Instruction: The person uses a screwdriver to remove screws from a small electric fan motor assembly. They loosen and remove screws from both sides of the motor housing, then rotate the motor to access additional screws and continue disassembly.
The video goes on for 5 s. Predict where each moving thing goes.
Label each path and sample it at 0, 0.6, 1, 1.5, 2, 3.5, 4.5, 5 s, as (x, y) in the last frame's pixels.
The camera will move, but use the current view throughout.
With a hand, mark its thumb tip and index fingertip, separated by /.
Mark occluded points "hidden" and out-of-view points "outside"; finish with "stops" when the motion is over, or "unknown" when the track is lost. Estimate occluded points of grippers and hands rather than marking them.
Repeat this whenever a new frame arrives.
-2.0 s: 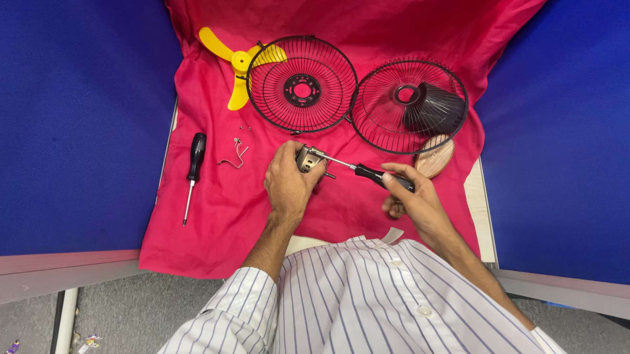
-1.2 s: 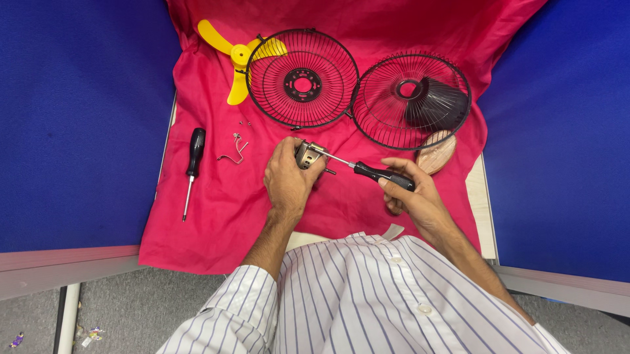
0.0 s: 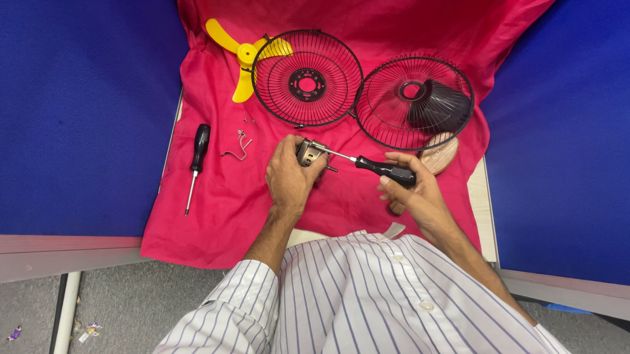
right hand: (387, 181)/(388, 161) (392, 160)/(381, 176) (392, 161)/(377, 174) (385, 179)/(385, 164) (385, 182)/(387, 163) (391, 176)/(394, 164) (390, 178)/(394, 166) (388, 182)/(392, 171)

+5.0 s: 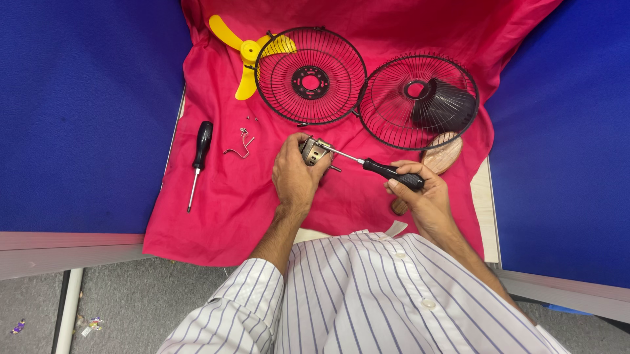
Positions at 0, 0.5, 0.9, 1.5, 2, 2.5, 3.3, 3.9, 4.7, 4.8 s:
right hand: (393, 183)/(397, 172) (392, 175)/(382, 175) (397, 181)/(401, 169) (401, 168)/(389, 178) (400, 171)/(389, 185) (399, 171)/(387, 183) (402, 165)/(391, 177) (396, 178)/(391, 175) (403, 166)/(391, 177) (400, 169)/(387, 172)

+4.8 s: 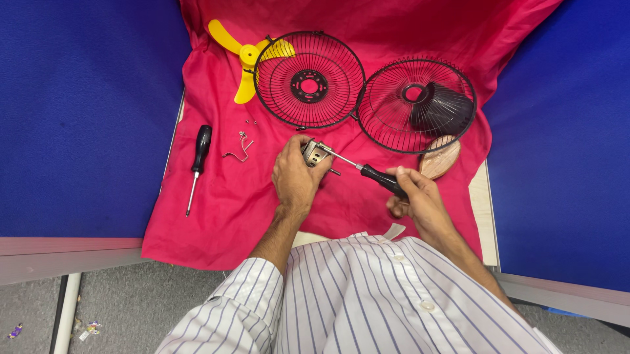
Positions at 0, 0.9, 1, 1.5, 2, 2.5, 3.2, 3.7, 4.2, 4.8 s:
right hand: (399, 172)/(387, 175) (401, 170)/(388, 172) (388, 184)/(390, 166) (393, 183)/(394, 166) (392, 177)/(390, 167) (394, 179)/(394, 167) (391, 181)/(388, 170) (391, 180)/(392, 163) (392, 173)/(389, 162) (389, 179)/(386, 162)

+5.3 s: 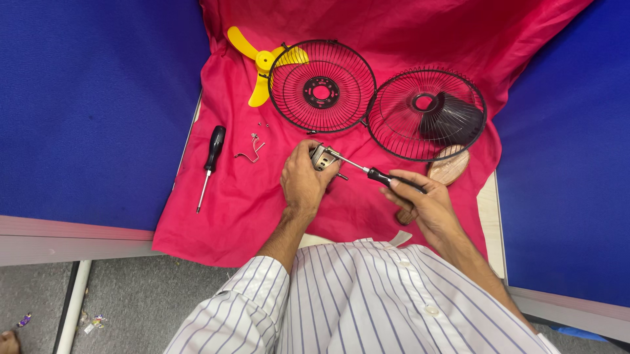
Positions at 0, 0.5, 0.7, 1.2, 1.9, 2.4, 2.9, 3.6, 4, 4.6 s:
right hand: (396, 183)/(391, 175) (402, 173)/(397, 173) (391, 187)/(393, 167) (393, 186)/(395, 167) (400, 174)/(396, 174) (387, 186)/(384, 173) (392, 178)/(391, 209) (379, 183)/(371, 172) (379, 183)/(371, 175) (372, 188)/(364, 174)

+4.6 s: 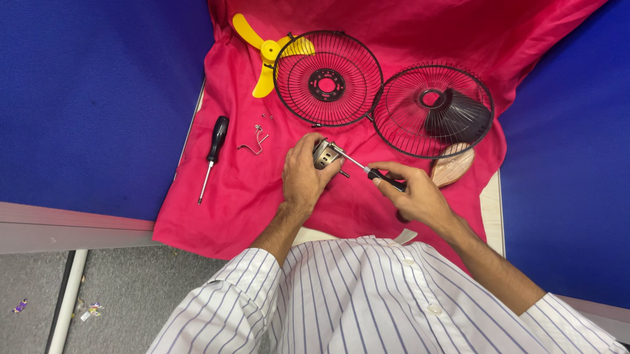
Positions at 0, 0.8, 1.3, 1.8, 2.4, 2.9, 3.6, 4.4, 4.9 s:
black-handled screwdriver: (374, 174) (373, 179) (386, 183) (388, 187) (392, 183) (385, 176) (378, 167) stops
long silver screw: hidden hidden (301, 151) (301, 151) (301, 151) (301, 151) (300, 155) (360, 176) (359, 178)
left hand: (341, 162)/(321, 140) (340, 162)/(320, 139) (342, 176)/(310, 145) (340, 182)/(314, 151) (341, 181)/(317, 159) (303, 163)/(292, 154) (297, 162)/(292, 160) (350, 179)/(349, 174) (353, 172)/(347, 184)
right hand: (377, 184)/(370, 169) (384, 178)/(371, 175) (384, 191)/(379, 175) (386, 199)/(383, 179) (390, 199)/(393, 177) (382, 201)/(390, 172) (374, 194)/(383, 167) (366, 171)/(358, 181) (360, 183)/(355, 182)

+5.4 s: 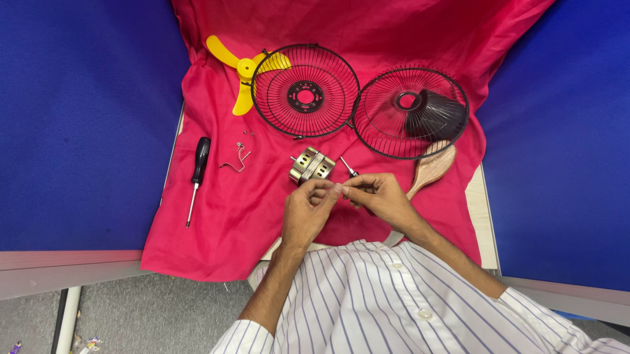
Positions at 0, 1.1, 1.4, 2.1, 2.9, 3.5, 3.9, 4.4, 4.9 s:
metal fan motor: (312, 167) (312, 167) (312, 167) (312, 167) (312, 167) (312, 167) (312, 167) (317, 176) (323, 177)
long silver screw: (341, 188) (337, 193) (334, 199) (355, 192) (345, 212) (347, 207) (348, 198) (340, 197) (335, 192)
left hand: (337, 189)/(332, 188) (334, 189)/(333, 192) (330, 186)/(330, 213) (330, 193)/(330, 196) (321, 208)/(309, 201) (317, 206)/(308, 206) (305, 192)/(302, 192) (299, 177)/(297, 169) (314, 176)/(312, 169)
right hand: (346, 190)/(341, 190) (344, 196)/(339, 194) (343, 201)/(337, 198) (359, 193)/(358, 194) (350, 214)/(349, 212) (350, 209)/(350, 208) (352, 201)/(349, 199) (346, 200)/(342, 195) (340, 194)/(338, 187)

